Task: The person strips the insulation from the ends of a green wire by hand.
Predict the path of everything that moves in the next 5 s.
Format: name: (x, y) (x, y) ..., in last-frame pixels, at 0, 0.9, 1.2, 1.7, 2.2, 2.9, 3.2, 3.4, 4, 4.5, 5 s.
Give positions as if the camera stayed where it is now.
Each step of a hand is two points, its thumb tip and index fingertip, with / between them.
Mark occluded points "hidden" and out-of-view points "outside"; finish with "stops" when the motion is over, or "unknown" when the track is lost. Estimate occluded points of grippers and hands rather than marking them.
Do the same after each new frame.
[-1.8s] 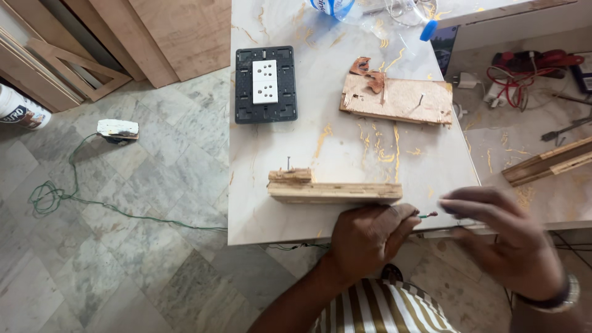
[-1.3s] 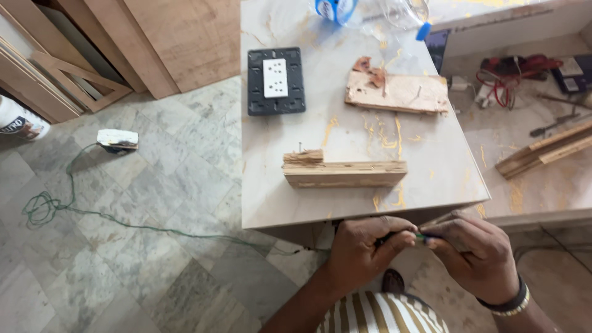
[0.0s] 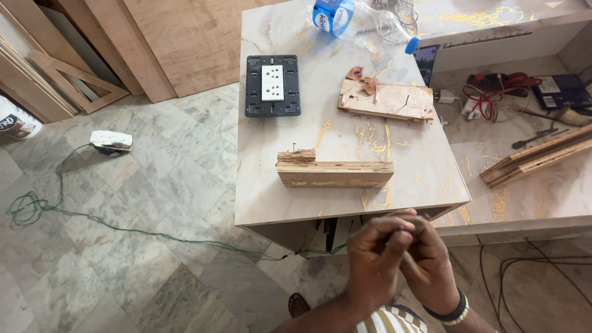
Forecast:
green electrical wire: (407, 231) (389, 236) (392, 235) (368, 245) (375, 257) (414, 249) (421, 243) (411, 248) (403, 247) (392, 251) (384, 249)
left hand: (404, 232)/(408, 226) (382, 236)/(377, 222) (377, 237)/(370, 227) (351, 245)/(349, 243) (355, 268)/(357, 265) (420, 242)/(418, 238) (416, 235)/(421, 229) (407, 245)/(412, 234) (408, 255)/(395, 248) (401, 243)/(409, 246) (404, 245)/(405, 230)
right hand: (398, 249)/(397, 234) (404, 235)/(394, 234) (415, 232)/(408, 222) (395, 239)/(387, 233) (381, 252)/(380, 251) (427, 240)/(417, 234) (427, 243)/(415, 238) (416, 250)/(403, 250) (401, 255)/(396, 253) (407, 259)/(399, 258) (406, 256)/(400, 257)

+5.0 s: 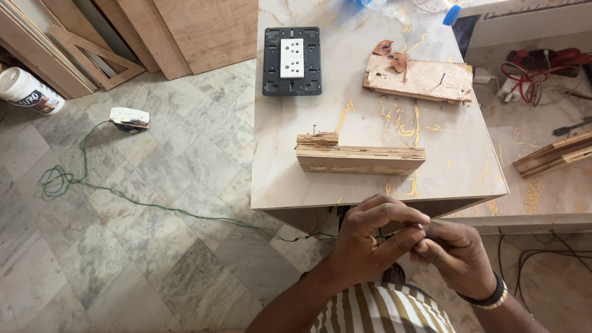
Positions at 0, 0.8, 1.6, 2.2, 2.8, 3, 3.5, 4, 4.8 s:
green electrical wire: (398, 236) (401, 227) (421, 223) (416, 237) (404, 246) (403, 217) (394, 248) (400, 224) (401, 230)
left hand: (421, 234)/(423, 218) (421, 227)/(413, 219) (419, 223)/(419, 210) (410, 229)/(407, 216) (404, 222)/(401, 215) (421, 236)/(412, 206) (387, 212)/(396, 208) (392, 207)/(396, 204) (390, 205)/(393, 201)
right hand: (421, 243)/(414, 243) (420, 236)/(414, 236) (426, 230)/(414, 230) (425, 232)/(410, 226) (429, 232)/(421, 217) (438, 224)/(434, 216) (431, 228)/(423, 222) (436, 223)/(434, 214) (435, 236)/(430, 229)

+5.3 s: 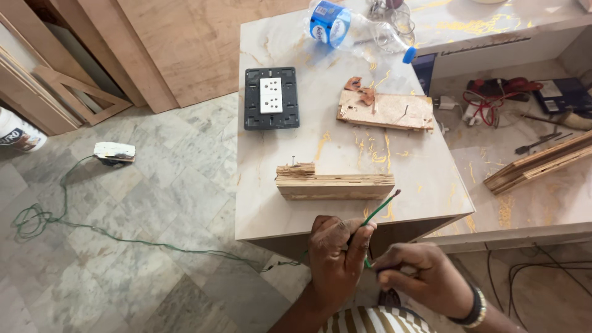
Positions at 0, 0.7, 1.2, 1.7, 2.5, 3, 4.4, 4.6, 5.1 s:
green electrical wire: (368, 260) (379, 246) (374, 259) (368, 257) (365, 246) (363, 255) (386, 252) (391, 254) (388, 251)
left hand: (370, 226)/(369, 225) (370, 220)/(371, 215) (375, 225)/(375, 219) (370, 240)/(371, 233) (354, 230)/(360, 227) (351, 233)/(356, 228) (377, 255)/(377, 249) (384, 262)/(384, 255) (378, 259)/(379, 253)
right hand: (385, 278)/(382, 272) (402, 247)/(393, 241) (399, 264)/(404, 277) (383, 250)/(391, 263) (402, 241)/(403, 230) (405, 251)/(403, 271) (414, 252)/(421, 270) (422, 241)/(424, 266) (419, 242)/(416, 261)

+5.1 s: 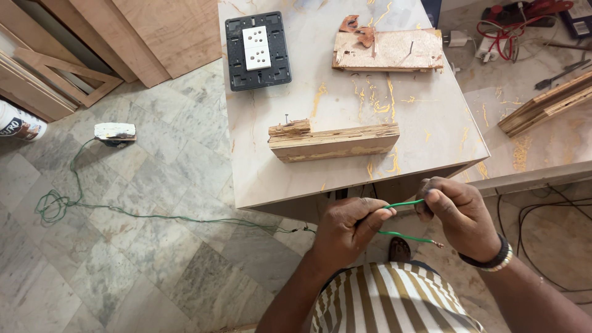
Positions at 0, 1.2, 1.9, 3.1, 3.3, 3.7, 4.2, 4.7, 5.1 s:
left hand: (388, 213)/(389, 207) (393, 216)/(393, 212) (382, 208)/(386, 205) (390, 221)/(393, 216) (391, 223)/(392, 215) (388, 220)/(392, 218) (389, 217)/(393, 218) (386, 218)/(390, 228) (392, 220)/(392, 220)
right hand: (431, 192)/(429, 212) (420, 192)/(430, 194) (423, 196)/(419, 201) (410, 210)/(414, 205) (410, 206)/(414, 209) (413, 211)/(412, 198) (405, 203)/(410, 200) (397, 214)/(399, 204) (402, 210)/(414, 214)

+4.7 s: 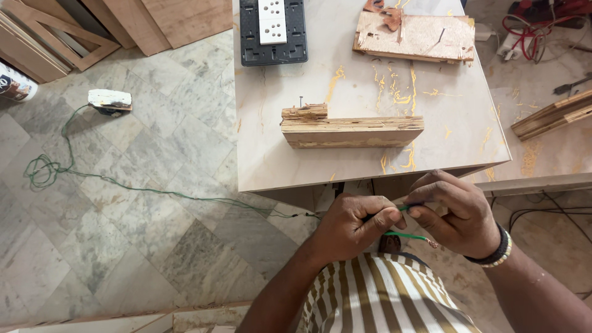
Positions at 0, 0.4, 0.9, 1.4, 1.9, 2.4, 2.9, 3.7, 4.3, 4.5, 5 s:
green electrical wire: (402, 208) (406, 209) (406, 202) (407, 211) (399, 200) (394, 214) (396, 226) (407, 206) (404, 216) (404, 214) (408, 207)
left hand: (398, 213)/(400, 224) (404, 216)/(402, 216) (404, 212)/(402, 209) (403, 218)/(406, 223) (396, 208)/(395, 202) (390, 202)/(392, 193) (392, 203)/(393, 194) (407, 214)/(408, 205) (405, 219)/(405, 218) (408, 222)/(405, 213) (411, 216)/(408, 206)
right hand: (409, 210)/(412, 199) (413, 206)/(424, 211) (417, 203)/(418, 212) (417, 211)/(423, 205) (420, 202)/(413, 203) (417, 206)/(424, 206) (419, 218)/(427, 233) (414, 205)/(421, 200) (407, 208)/(413, 211) (409, 208)/(416, 213) (414, 207)/(417, 209)

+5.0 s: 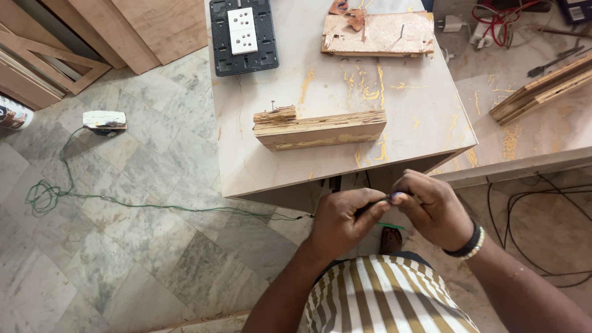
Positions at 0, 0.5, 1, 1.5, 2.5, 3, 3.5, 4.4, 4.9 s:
green electrical wire: (387, 199) (383, 225) (384, 230) (392, 213) (400, 180) (385, 202) (384, 176) (378, 180) (385, 191)
left hand: (388, 207)/(387, 198) (386, 205)/(394, 205) (384, 207)/(391, 204) (384, 193)/(380, 187) (387, 174)/(393, 177) (390, 178)/(384, 169) (377, 169)/(377, 156) (377, 184)/(364, 160) (387, 175)/(388, 163)
right hand: (393, 199)/(397, 200) (394, 205)/(389, 195) (397, 218)/(374, 196) (391, 218)/(389, 201) (409, 183)/(398, 181) (399, 182)/(394, 179) (394, 180)/(382, 183) (392, 181)/(383, 188) (395, 187)/(387, 193)

